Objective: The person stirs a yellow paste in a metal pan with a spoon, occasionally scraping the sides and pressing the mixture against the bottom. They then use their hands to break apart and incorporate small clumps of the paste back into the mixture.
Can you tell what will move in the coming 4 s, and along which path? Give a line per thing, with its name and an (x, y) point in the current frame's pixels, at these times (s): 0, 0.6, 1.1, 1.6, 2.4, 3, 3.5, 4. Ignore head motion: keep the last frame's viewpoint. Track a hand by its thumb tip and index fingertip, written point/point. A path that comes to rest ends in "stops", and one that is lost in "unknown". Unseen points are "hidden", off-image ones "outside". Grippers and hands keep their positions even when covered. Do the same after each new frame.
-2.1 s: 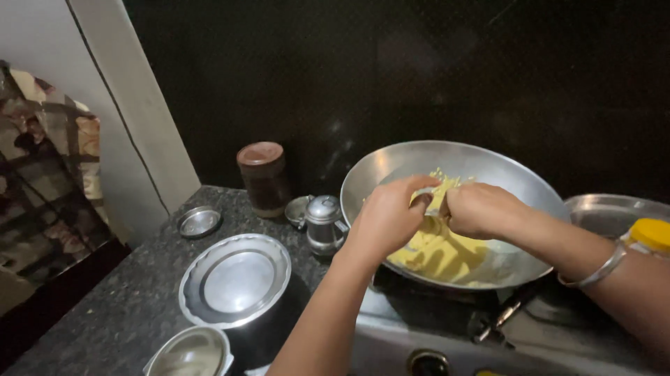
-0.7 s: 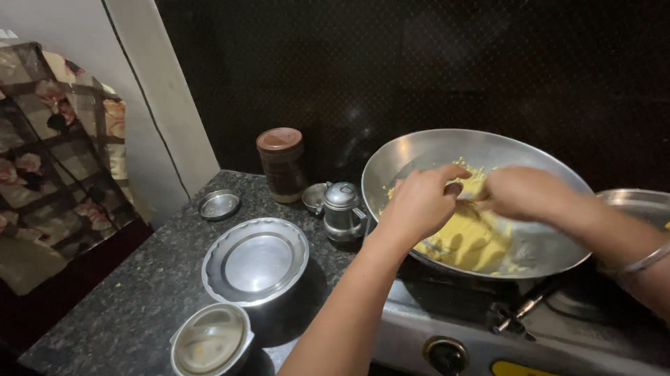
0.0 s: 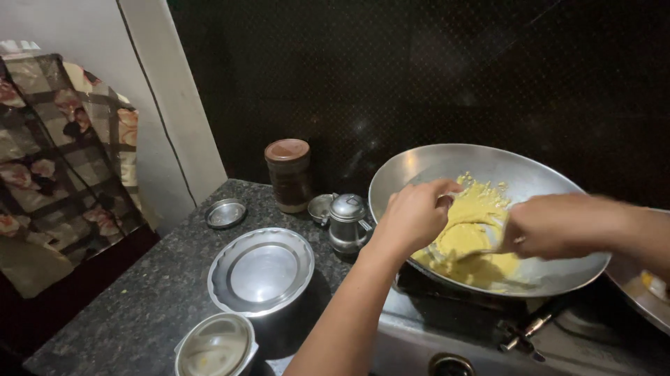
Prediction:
metal spoon: (477, 254) (473, 236) (468, 229) (472, 208) (470, 243) (509, 189) (523, 212) (449, 229)
left hand: (447, 199)/(457, 188) (437, 194)/(451, 181) (434, 195)/(449, 179) (439, 196)/(452, 181) (437, 197)/(452, 183) (434, 199)/(450, 183) stops
right hand: (524, 254)/(512, 248) (505, 224)/(485, 228) (509, 228)/(486, 231) (513, 217)/(484, 215) (512, 237)/(489, 235) (550, 208)/(521, 196) (567, 216)/(538, 205) (474, 229)/(469, 236)

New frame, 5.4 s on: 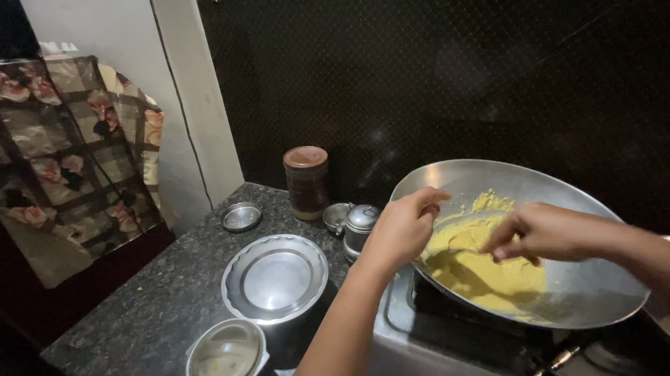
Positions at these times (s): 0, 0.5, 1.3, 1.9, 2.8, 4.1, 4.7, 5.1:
metal spoon: (468, 254) (471, 244) (504, 234) (467, 256) (465, 247) (483, 240) (471, 243) (471, 233)
left hand: (430, 210)/(445, 195) (435, 210)/(451, 195) (439, 211)/(455, 195) (438, 213)/(453, 200) (442, 214)/(455, 201) (445, 214)/(458, 200) (451, 215)/(459, 201) (452, 217)/(458, 205)
right hand: (495, 257)/(487, 249) (504, 252)/(493, 243) (532, 240)/(538, 243) (503, 265)/(491, 258) (496, 263)/(490, 253) (514, 251)/(503, 251) (510, 262)/(498, 254) (512, 252)/(499, 244)

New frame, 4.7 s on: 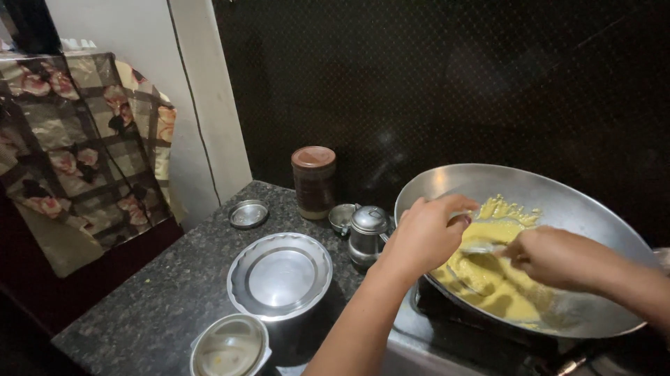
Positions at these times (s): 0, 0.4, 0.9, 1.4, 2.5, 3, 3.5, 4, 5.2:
metal spoon: (485, 250) (486, 240) (480, 250) (504, 269) (505, 278) (485, 271) (504, 278) (506, 275) (564, 240)
left hand: (467, 220)/(475, 206) (467, 222)/(473, 210) (469, 224)/(477, 211) (475, 215)/(472, 212) (466, 192)/(460, 210) (469, 197)/(465, 208) (471, 199)/(467, 208) stops
right hand: (526, 270)/(513, 262) (528, 260)/(514, 252) (529, 265)/(515, 257) (543, 262)/(540, 264) (552, 279)/(532, 272) (541, 271)/(520, 270) (561, 288)/(523, 278) (566, 278)/(529, 276) (600, 251)/(589, 235)

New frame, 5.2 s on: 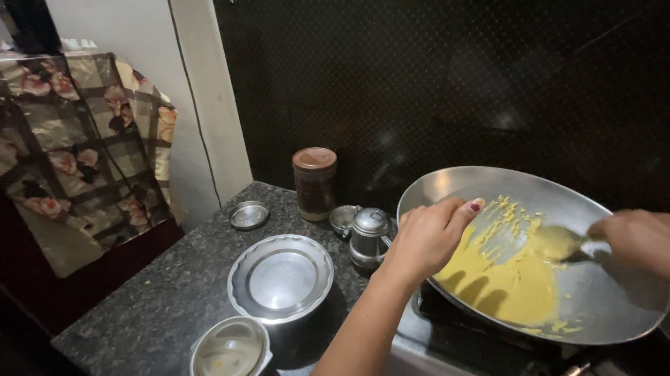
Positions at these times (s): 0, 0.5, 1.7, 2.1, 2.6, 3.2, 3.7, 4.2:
metal spoon: (565, 241) (469, 259) (562, 263) (477, 233) (505, 239) (486, 254) (490, 261) (476, 252)
left hand: (475, 203)/(469, 213) (462, 202)/(459, 208) (469, 199)/(464, 210) (461, 200)/(460, 207) (460, 205)/(460, 208) (459, 202)/(458, 209) (462, 204)/(459, 209) (464, 205)/(459, 208)
right hand: (602, 252)/(591, 236) (501, 261)/(500, 275) (588, 259)/(588, 247) (505, 244)/(501, 237) (544, 264)/(544, 267) (520, 272)/(517, 267) (524, 278)/(515, 277) (497, 265)/(501, 265)

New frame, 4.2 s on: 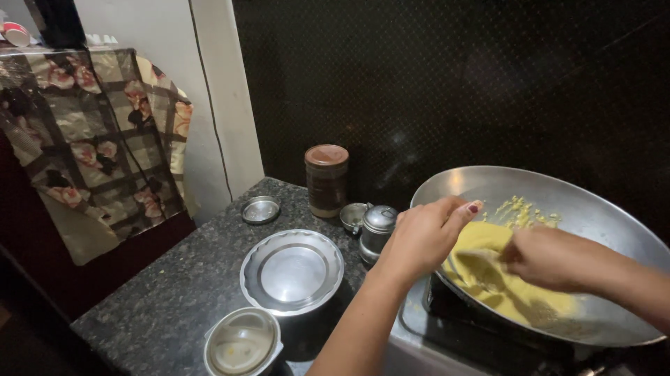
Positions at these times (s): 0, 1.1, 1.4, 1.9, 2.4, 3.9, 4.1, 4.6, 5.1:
metal spoon: (485, 254) (504, 288) (490, 245) (520, 253) (542, 285) (494, 262) (532, 209) (540, 198) (514, 225)
right hand: (506, 267)/(510, 267) (534, 302)/(547, 307) (519, 260)/(538, 275) (543, 262)/(562, 277) (575, 287)/(577, 291) (551, 263)/(531, 263) (589, 221)/(566, 211) (589, 219)/(563, 206) (564, 240)/(533, 224)

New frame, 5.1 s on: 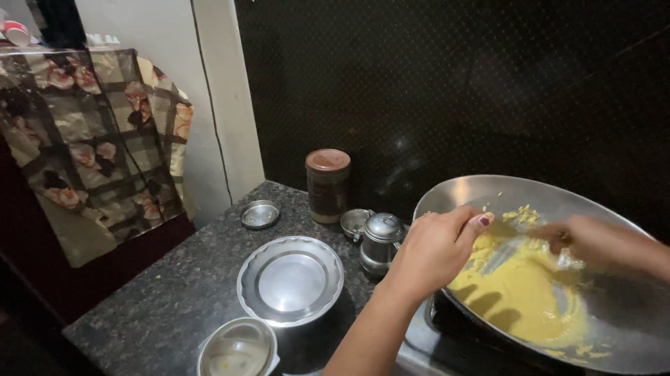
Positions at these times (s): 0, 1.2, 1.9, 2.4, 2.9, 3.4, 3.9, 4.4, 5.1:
metal spoon: (520, 232) (530, 207) (539, 259) (548, 223) (567, 266) (492, 255) (533, 289) (493, 285) (549, 286)
right hand: (572, 249)/(540, 232) (604, 226)/(563, 204) (609, 260)/(566, 254) (624, 234)/(582, 221) (633, 259)/(598, 256) (535, 262)/(525, 268) (571, 291)/(556, 286) (526, 292)/(517, 281) (582, 288)/(586, 299)

